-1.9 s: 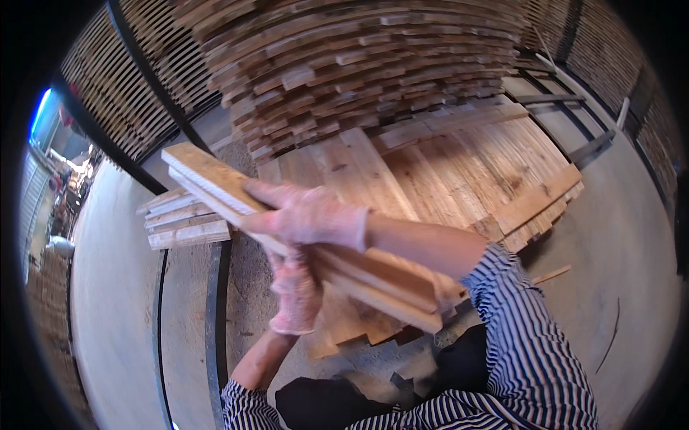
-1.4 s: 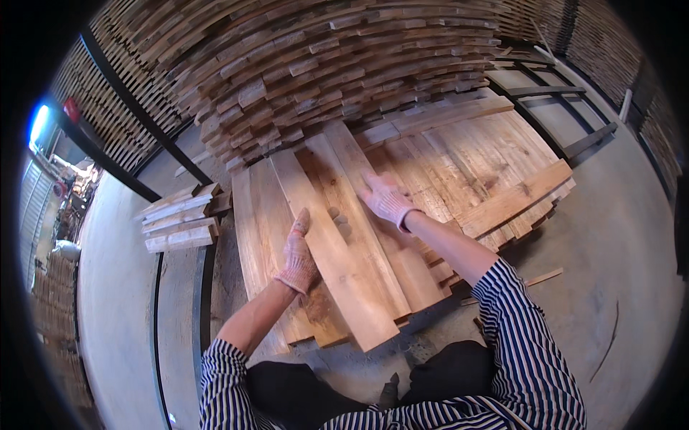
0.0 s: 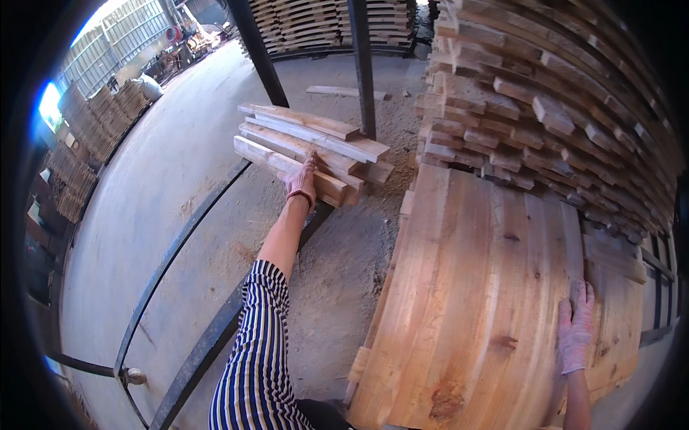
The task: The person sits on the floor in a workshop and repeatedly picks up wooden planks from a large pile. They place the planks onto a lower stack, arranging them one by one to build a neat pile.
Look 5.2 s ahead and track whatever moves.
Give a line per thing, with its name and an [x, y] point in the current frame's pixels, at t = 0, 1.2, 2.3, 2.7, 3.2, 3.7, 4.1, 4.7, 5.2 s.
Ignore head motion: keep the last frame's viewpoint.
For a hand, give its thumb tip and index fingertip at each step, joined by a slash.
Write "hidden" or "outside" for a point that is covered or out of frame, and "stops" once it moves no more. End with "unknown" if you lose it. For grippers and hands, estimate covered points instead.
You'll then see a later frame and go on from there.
light wooden plank: [291, 164] [356, 268] [574, 309] [574, 309] [574, 309] [574, 309] hidden hidden hidden
light wooden plank: [285, 172] [342, 281] [606, 328] [593, 328] [596, 298] [596, 298] [596, 298] hidden hidden
light wooden plank: [301, 120] [301, 120] [301, 120] [301, 120] [295, 120] [288, 138] [267, 187] [649, 178] [610, 333]
light wooden plank: [314, 137] [314, 137] [314, 137] [314, 137] [300, 131] [301, 160] [282, 243] [640, 176] [575, 359]
light wooden plank: hidden hidden hidden hidden [297, 141] [298, 169] [282, 246] [606, 156] [560, 355]
left hand: [314, 150]/[295, 163] [253, 211]/[308, 197] [571, 332]/[580, 283] [568, 341]/[575, 289] [320, 115]/[305, 131] [291, 147]/[308, 155] [268, 247]/[296, 230] [618, 260]/[605, 217] [596, 307]/[592, 323]
right hand: [566, 303]/[584, 280] [393, 388]/[409, 284] [596, 323]/[604, 301] [586, 309]/[592, 295] [592, 313]/[602, 294] [594, 315]/[603, 294] [528, 288]/[544, 234] [564, 337]/[639, 257] [609, 341]/[616, 323]

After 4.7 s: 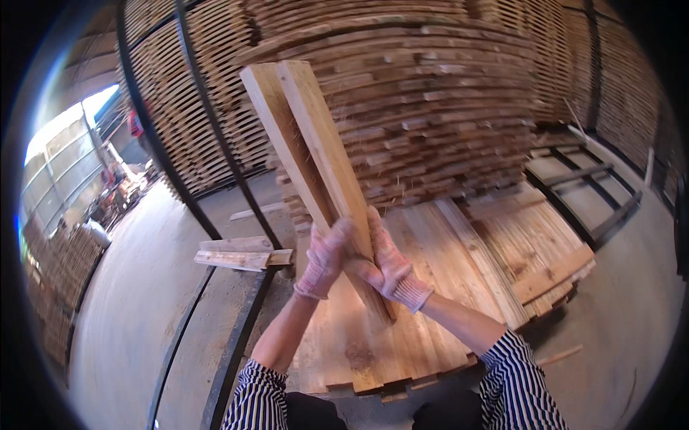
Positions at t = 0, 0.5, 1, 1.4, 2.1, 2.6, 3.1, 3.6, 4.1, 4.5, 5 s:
light wooden plank: [336, 177] [507, 256] [490, 256] [490, 256] [490, 256] hidden hidden hidden hidden hidden hidden
light wooden plank: [312, 188] [457, 291] [484, 267] [501, 255] [498, 253] hidden hidden hidden hidden hidden hidden
light wooden plank: [304, 193] [439, 296] [466, 278] [468, 278] [515, 246] [510, 237] hidden hidden hidden hidden hidden
light wooden plank: [233, 258] [233, 258] [233, 258] [233, 258] [233, 258] [228, 259] [230, 267] [226, 260] [457, 244] [536, 230] [513, 237]
light wooden plank: [233, 263] [233, 263] [233, 263] [233, 263] [233, 263] [228, 265] [230, 272] [224, 263] [439, 253] [481, 273] [510, 224]
left hand: [344, 220]/[346, 208] [433, 250]/[455, 261] [457, 242]/[473, 250] [461, 248]/[472, 251] [504, 296]/[490, 261] [252, 257]/[247, 262] [238, 266]/[241, 270] [244, 279]/[238, 274] [394, 202]/[414, 201] [448, 244]/[466, 250] [490, 214]/[489, 227]
right hand: [349, 269]/[371, 207] [507, 261]/[508, 247] [478, 267]/[478, 244] [495, 242]/[498, 235] [505, 233]/[505, 226] [507, 235]/[506, 211] [451, 256]/[444, 234] [378, 262]/[370, 228] [430, 262]/[434, 217] [531, 225]/[529, 219] [493, 241]/[485, 223]

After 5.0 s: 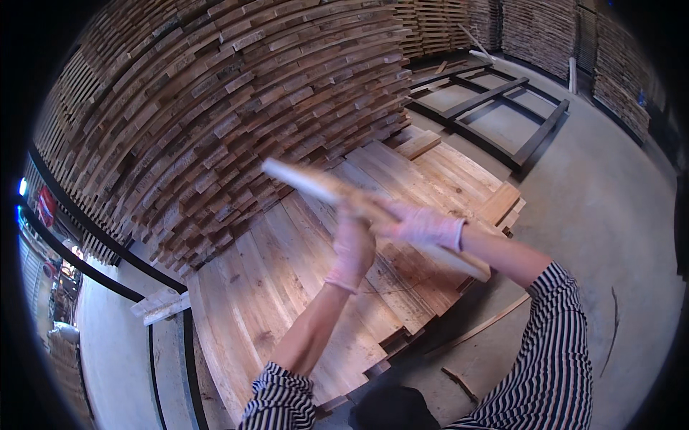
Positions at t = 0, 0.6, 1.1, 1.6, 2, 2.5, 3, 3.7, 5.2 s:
light wooden plank: [371, 215] [440, 195] [373, 213] hidden hidden hidden hidden hidden hidden
light wooden plank: [156, 302] [156, 302] [156, 302] [165, 297] [157, 314] [153, 347] [289, 288] [386, 230] [467, 160]
light wooden plank: [167, 312] [167, 312] [167, 312] [167, 312] [163, 317] [167, 357] [333, 275] [455, 171] [453, 174]
left hand: [354, 197]/[370, 205] [403, 271]/[384, 230] [174, 285]/[168, 295] [182, 285]/[180, 291] [169, 305]/[169, 310] [167, 367]/[166, 353] [289, 279]/[302, 265] [411, 253]/[405, 247] [459, 284]/[450, 237]
right hand: [372, 228]/[363, 201] [443, 179]/[440, 163] [298, 258]/[286, 235] [291, 263]/[284, 241] [277, 269]/[270, 249] [226, 294]/[227, 270] [287, 255]/[285, 231] [449, 163]/[441, 156] [455, 148]/[453, 141]

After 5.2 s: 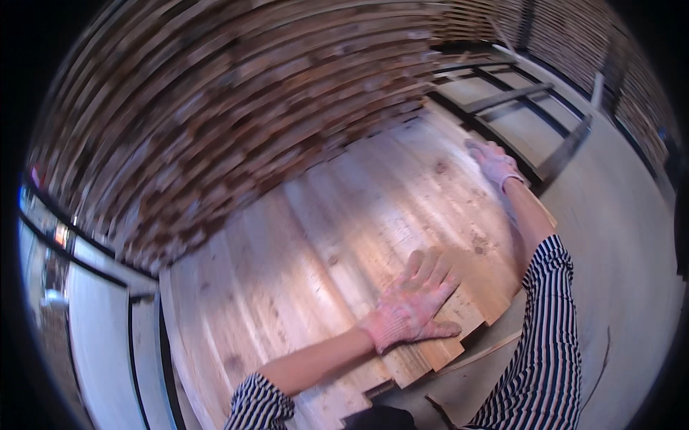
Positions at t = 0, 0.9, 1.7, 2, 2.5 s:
left hand: [457, 328]/[456, 269] outside outside outside outside
right hand: [473, 152]/[472, 142] outside/[259, 415] [304, 371]/[263, 344] [305, 369]/[267, 341] [263, 391]/[247, 360]

